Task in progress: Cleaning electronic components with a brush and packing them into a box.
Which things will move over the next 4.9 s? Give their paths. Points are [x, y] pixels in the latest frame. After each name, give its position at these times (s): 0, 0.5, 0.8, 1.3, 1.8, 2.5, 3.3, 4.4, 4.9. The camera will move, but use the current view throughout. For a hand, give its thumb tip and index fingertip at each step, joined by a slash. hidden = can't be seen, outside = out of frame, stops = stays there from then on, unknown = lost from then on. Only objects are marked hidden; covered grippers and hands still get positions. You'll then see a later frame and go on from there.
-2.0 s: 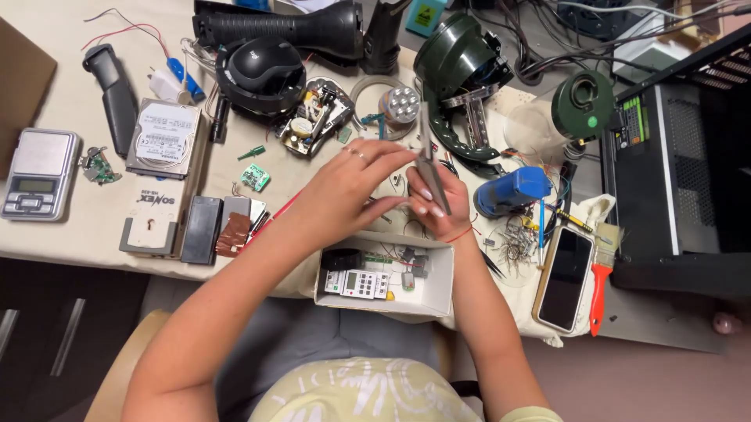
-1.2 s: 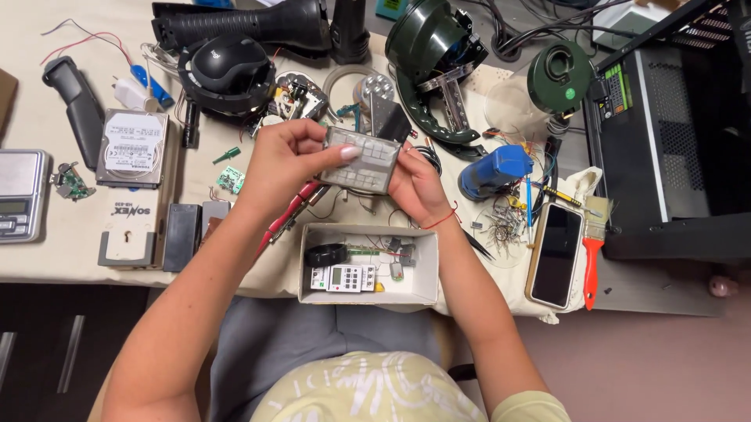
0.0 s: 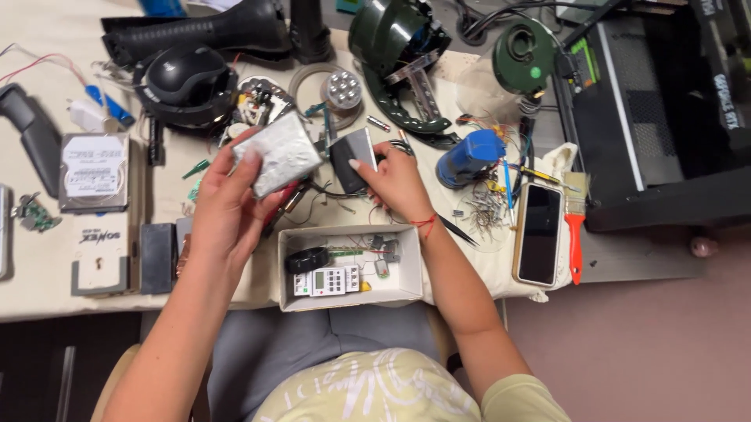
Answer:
silver pouch battery with grid pattern: [277, 154] [279, 172] [315, 189] [327, 204] [330, 200] [344, 213] [327, 219] stops
paintbrush with orange handle: [575, 224] [575, 224] [579, 218] [584, 225] [659, 257] [346, 289] [427, 260] [432, 271] [377, 304]
left hand: [254, 151]/[255, 131] [270, 176]/[261, 152] [309, 201]/[301, 172] [283, 193]/[299, 189] [283, 203]/[310, 177] [295, 219]/[319, 197] [281, 208]/[309, 195] [320, 234]/[322, 207] [284, 222]/[341, 212]
right hand: [356, 165]/[366, 157] [430, 199]/[429, 183] [587, 220]/[589, 221] [583, 251]/[591, 255] [692, 280]/[702, 286] [358, 346]/[346, 318] [479, 295]/[452, 281] [487, 309]/[463, 291] [422, 358]/[395, 329]

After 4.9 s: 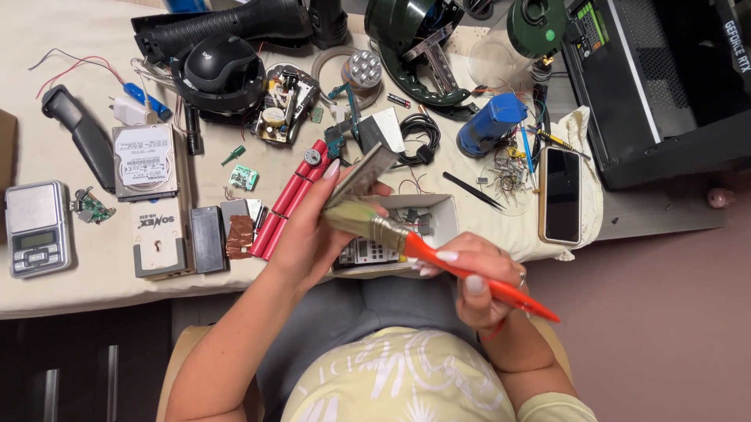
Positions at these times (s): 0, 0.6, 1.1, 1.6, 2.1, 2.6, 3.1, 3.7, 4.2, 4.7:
silver pouch battery with grid pattern: [361, 179] [366, 178] [358, 188] [418, 225] [414, 227] [425, 225] [413, 232] stops
paintbrush with orange handle: [420, 249] [417, 255] [581, 205] [666, 216] [680, 225] [679, 232] [680, 237] [680, 234] [673, 223] [659, 216]
left hand: [332, 175]/[378, 169] [327, 161]/[385, 176] [374, 194]/[381, 186] [420, 228]/[418, 202] [414, 225]/[406, 214] [442, 239]/[436, 200] [375, 145]/[385, 130] [380, 152]/[367, 112] [378, 161]/[360, 106] [388, 140]/[369, 135]
right hand: [474, 280]/[443, 262] [462, 297]/[437, 272] [646, 242]/[621, 229] [746, 274]/[702, 238] outside/[707, 246] outside/[695, 260] outside/[665, 269] outside/[686, 263] outside/[708, 248] outside/[702, 239]

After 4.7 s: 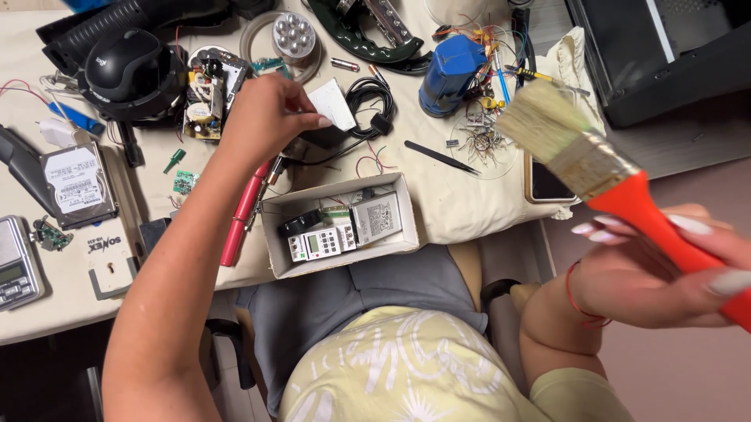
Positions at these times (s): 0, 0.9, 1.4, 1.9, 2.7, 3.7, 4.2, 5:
silver pouch battery with grid pattern: [377, 218] [377, 218] [377, 218] [377, 218] [377, 218] [377, 218] [391, 222] [396, 221]
flat black battery: [315, 129] [304, 152] [267, 176] [234, 203] [308, 211] [377, 217] hidden hidden
paintbrush with orange handle: [628, 203] [319, 275] [357, 223] [293, 296] [461, 232] [525, 229] [606, 297] [665, 347]
left hand: [330, 124]/[307, 121] [259, 181]/[260, 192] [234, 189]/[247, 190] [175, 193]/[272, 163] [317, 199]/[346, 181] [384, 232]/[351, 220] [389, 237]/[393, 198] [321, 125]/[320, 99]
right hand: [742, 282]/[688, 229] [346, 331]/[335, 304] [391, 277]/[378, 240] [329, 346]/[314, 318] [528, 279]/[494, 245] [617, 294]/[583, 251] unknown

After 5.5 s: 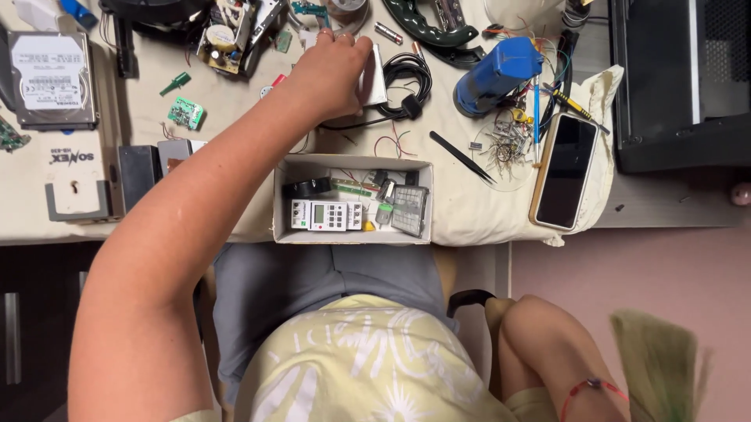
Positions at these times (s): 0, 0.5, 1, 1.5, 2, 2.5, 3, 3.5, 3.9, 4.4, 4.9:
smooth silver pouch battery: [372, 77] [352, 67] [304, 160] [273, 189] [267, 187] [276, 185] [298, 216] [286, 205] [229, 185] [267, 203] [289, 186]
paintbrush with orange handle: [661, 381] [575, 330] [432, 207] [284, 280] [437, 238] [367, 269] [323, 284] [472, 246] [381, 261] [391, 303] [337, 329]
left hand: [351, 103]/[357, 58] [355, 116]/[342, 11] [326, 188]/[272, 133] [307, 219]/[234, 166] [299, 225]/[239, 201] [298, 231]/[251, 205] [283, 269]/[275, 239] [299, 264]/[214, 166] [152, 224]/[271, 162] [192, 233]/[293, 207] [237, 211]/[317, 182]
right hand: [599, 349]/[588, 331] outside/[685, 330] [518, 333]/[479, 235] [339, 358]/[316, 311] [536, 327]/[469, 276] [458, 376]/[401, 297] [415, 369]/[370, 313] [635, 373]/[530, 291] [450, 388]/[416, 283] [529, 375]/[430, 314] [440, 400]/[374, 347]

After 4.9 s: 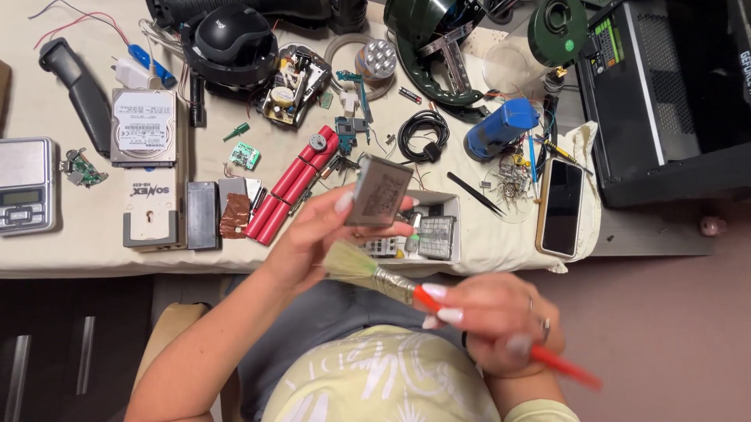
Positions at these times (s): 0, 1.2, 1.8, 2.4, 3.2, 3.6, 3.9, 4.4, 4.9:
smooth silver pouch battery: [378, 192] [418, 218] [426, 225] [425, 229] [431, 236] stops
paintbrush with orange handle: [429, 300] [478, 312] [492, 305] [490, 308] [505, 281] [505, 269] [497, 271] [489, 273] [487, 273]
left hand: [351, 206]/[397, 191] [409, 224]/[418, 189] [435, 214]/[420, 212] [437, 234]/[424, 207] [424, 272]/[431, 250] [306, 290]/[305, 290] [252, 260]/[273, 235] [314, 150]/[309, 128] [304, 142]/[301, 125]
right hand: [531, 337]/[456, 318] [529, 291]/[491, 313] [529, 260]/[504, 298] [525, 262]/[500, 300] [529, 237]/[513, 272] [527, 221]/[517, 252] [519, 222]/[508, 253] [508, 224]/[501, 253] [506, 224]/[497, 253]

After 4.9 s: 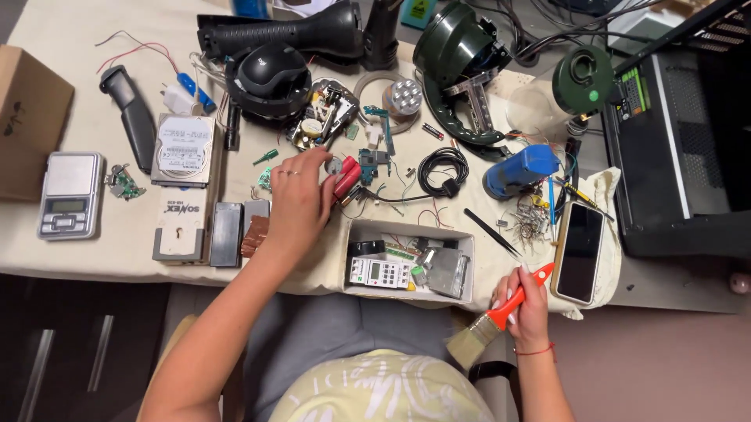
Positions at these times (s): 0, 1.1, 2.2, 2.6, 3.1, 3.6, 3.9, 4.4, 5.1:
paintbrush with orange handle: [500, 315] [460, 327] [488, 309] [473, 305] [435, 366] [411, 354] [411, 354] [410, 354] [407, 346]
small round metal component: [333, 166] [361, 249] [376, 252] [373, 246] [392, 256] hidden hidden hidden hidden
left hand: [331, 175]/[329, 159] [359, 267]/[343, 264] [362, 265]/[381, 238] [358, 252]/[376, 232] [394, 271]/[396, 246] [398, 258]/[406, 254] [411, 252]/[420, 257] [411, 252]/[419, 256] [248, 229]/[252, 212]
right hand: [522, 267]/[512, 296] [524, 365]/[497, 352] [557, 357]/[545, 343] [539, 354]/[528, 340] [471, 383]/[455, 376] [432, 345]/[426, 360] [432, 338]/[421, 353] [432, 331]/[430, 350] [428, 323]/[422, 345]

